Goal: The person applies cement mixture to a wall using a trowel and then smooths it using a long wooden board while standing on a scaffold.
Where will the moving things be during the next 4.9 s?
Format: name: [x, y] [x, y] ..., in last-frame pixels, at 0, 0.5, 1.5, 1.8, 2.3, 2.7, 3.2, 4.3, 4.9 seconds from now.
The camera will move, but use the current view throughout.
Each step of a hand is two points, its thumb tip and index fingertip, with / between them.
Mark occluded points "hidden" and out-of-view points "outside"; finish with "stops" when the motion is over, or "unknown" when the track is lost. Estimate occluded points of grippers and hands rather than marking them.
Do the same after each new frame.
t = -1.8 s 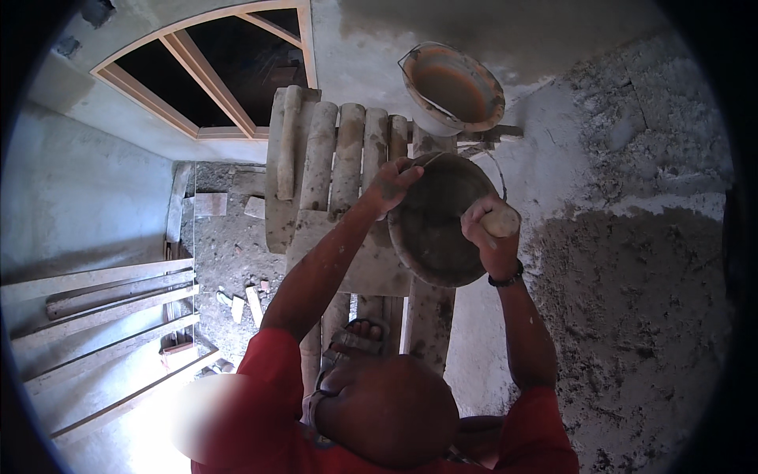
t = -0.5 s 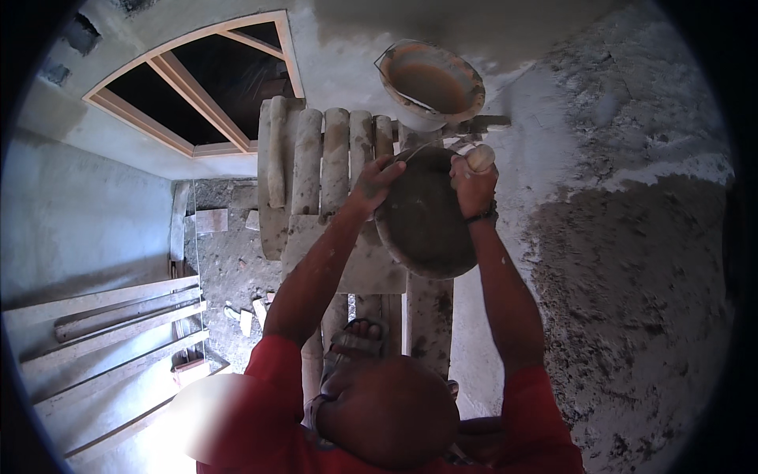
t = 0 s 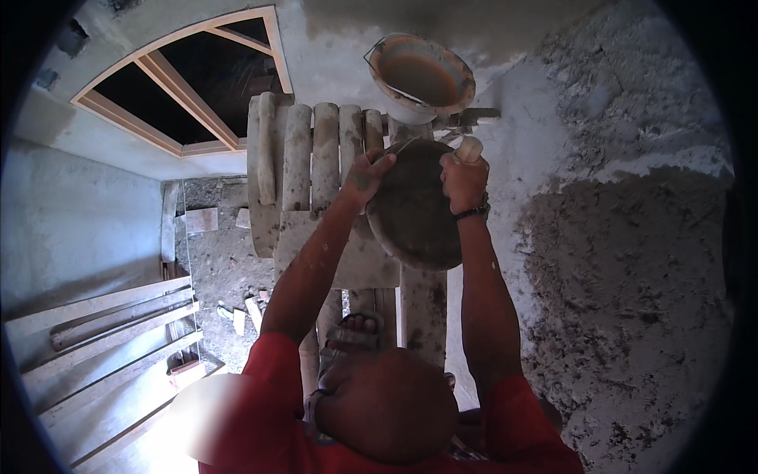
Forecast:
dark cement bucket: [419, 205] [414, 207] [422, 212] [420, 210] [422, 209] [425, 202] [425, 208] [440, 218] [445, 217]
trowel with wooden handle: [461, 164] [483, 157] [429, 160] [440, 152] [418, 162] [397, 172] [471, 185] [477, 244] [498, 199]
left hand: [394, 156]/[395, 158] [377, 156]/[373, 154] [383, 160]/[384, 159] [380, 156]/[384, 155] [379, 157]/[386, 155] [380, 159]/[383, 151] [385, 164]/[391, 167] [391, 199]/[389, 195] [401, 200]/[396, 195]
right hand: [444, 158]/[449, 162] [452, 151]/[462, 148] [415, 174]/[424, 163] [424, 136]/[441, 129] [401, 164]/[405, 161] [387, 203]/[383, 183] [465, 182]/[477, 171] [487, 259]/[503, 254] [506, 212]/[505, 202]

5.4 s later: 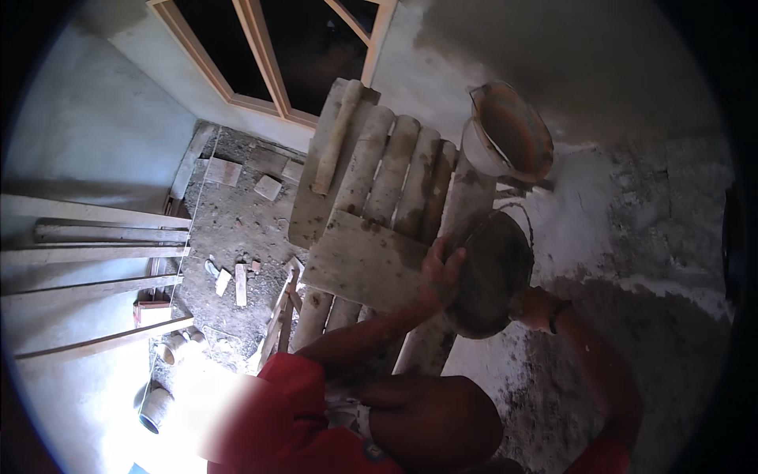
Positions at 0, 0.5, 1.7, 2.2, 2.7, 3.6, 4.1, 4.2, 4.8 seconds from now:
trowel with wooden handle: [512, 306] [485, 319] [492, 321] [517, 268] [517, 276] [509, 301] [493, 299] [483, 305] [504, 262]
right hand: [511, 313]/[508, 302] [478, 314]/[481, 315] [498, 325]/[494, 319] [516, 269]/[518, 266] [531, 295]/[524, 291] [509, 315]/[512, 302] [497, 316]/[496, 314] [491, 322]/[491, 319] [508, 268]/[510, 270]

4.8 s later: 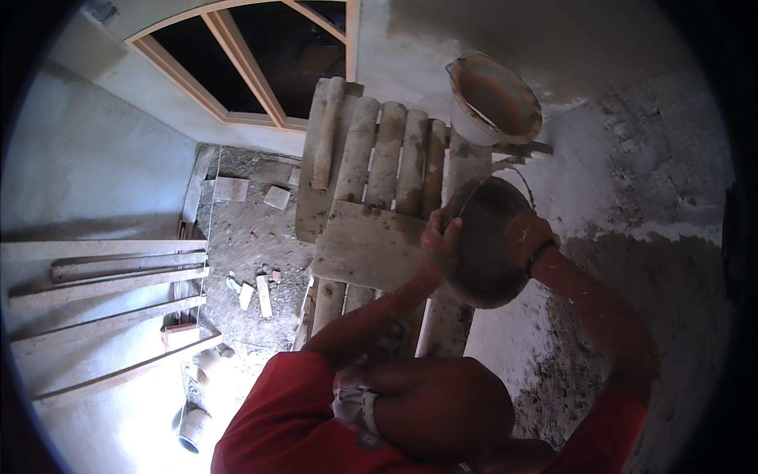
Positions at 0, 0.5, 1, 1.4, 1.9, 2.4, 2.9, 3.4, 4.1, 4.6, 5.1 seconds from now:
trowel with wooden handle: [509, 230] [523, 247] [511, 267] [500, 269] [511, 256] [522, 225] [518, 258] [508, 279] [519, 269] [514, 256] [517, 293]
right hand: [514, 235]/[516, 238] [537, 260]/[531, 258] [525, 282]/[524, 279] [504, 280]/[502, 283] [524, 275]/[522, 268] [528, 232]/[526, 226] [525, 275]/[522, 270] [507, 288]/[509, 279] [517, 281]/[520, 269] [520, 270]/[522, 278] [518, 300]/[515, 298]

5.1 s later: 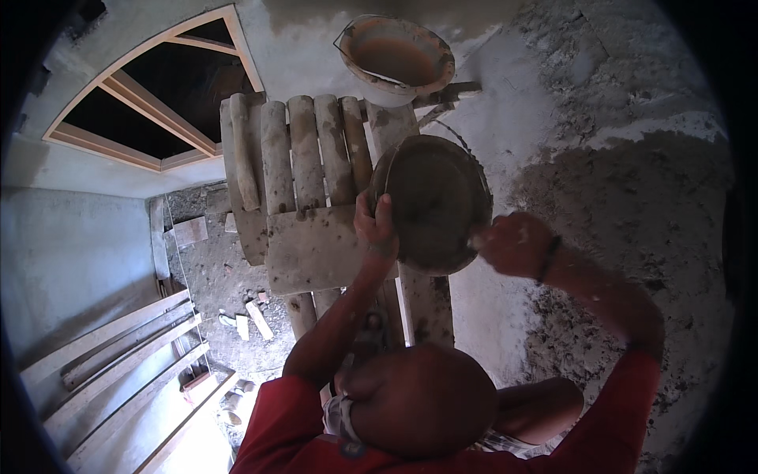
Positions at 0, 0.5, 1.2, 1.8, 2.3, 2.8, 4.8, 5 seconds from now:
dark cement bucket: [431, 205] [420, 202] [418, 202] [428, 202] [422, 195] [412, 202] [423, 202] [420, 202]
trowel with wooden handle: [475, 241] [435, 200] [458, 190] [447, 197] [437, 203] [463, 173] [513, 198] [509, 232]
left hand: [387, 194]/[377, 188] [367, 199]/[352, 191] [361, 197]/[346, 189] [375, 196]/[361, 191] [367, 189]/[358, 183] [357, 197]/[356, 193] [369, 193]/[366, 188] [367, 195]/[363, 190]
right hand: [478, 248]/[475, 246] [445, 216]/[449, 213] [461, 215]/[461, 208] [434, 211]/[437, 196] [459, 233]/[447, 229] [469, 189]/[471, 184] [539, 200]/[532, 200] [517, 259]/[518, 260]

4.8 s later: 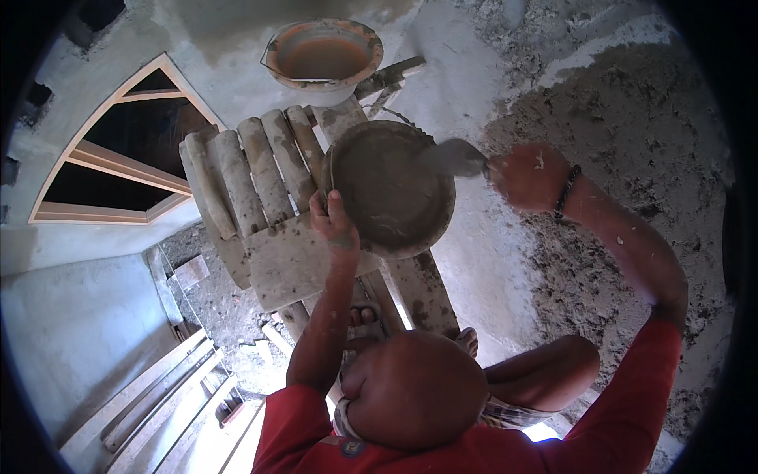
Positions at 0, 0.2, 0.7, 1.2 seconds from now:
trowel with wooden handle: [476, 164] [481, 200] [426, 147] [417, 217]
right hand: [504, 160]/[496, 162] [495, 225]/[498, 226] [438, 156]/[436, 150] [426, 232]/[430, 231]

